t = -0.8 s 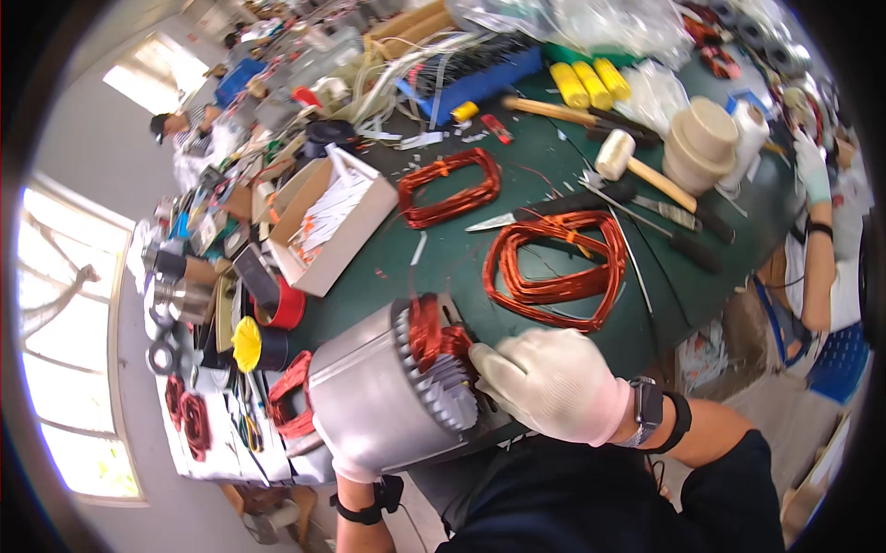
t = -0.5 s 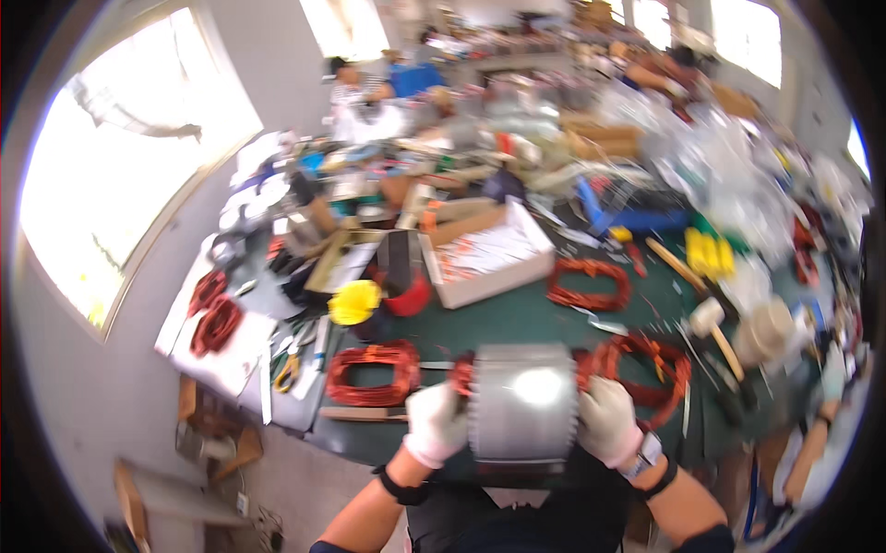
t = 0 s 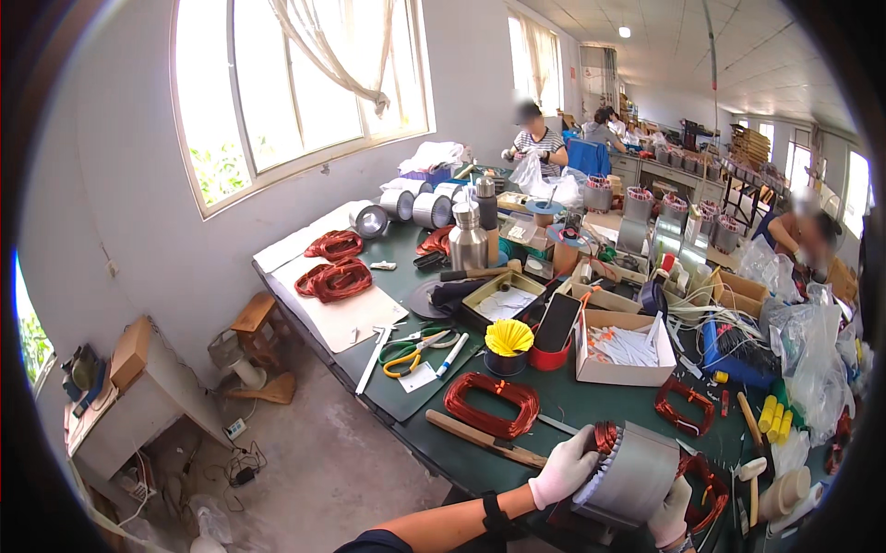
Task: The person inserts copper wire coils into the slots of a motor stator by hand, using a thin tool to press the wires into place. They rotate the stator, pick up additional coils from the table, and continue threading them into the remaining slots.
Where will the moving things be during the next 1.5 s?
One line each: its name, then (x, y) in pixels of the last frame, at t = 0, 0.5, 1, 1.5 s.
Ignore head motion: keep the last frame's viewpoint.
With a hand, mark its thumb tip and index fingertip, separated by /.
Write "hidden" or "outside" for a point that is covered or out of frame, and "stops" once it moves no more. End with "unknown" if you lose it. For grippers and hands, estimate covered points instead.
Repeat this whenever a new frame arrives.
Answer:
left hand: (593, 452)/(598, 429) (590, 455)/(593, 444) stops

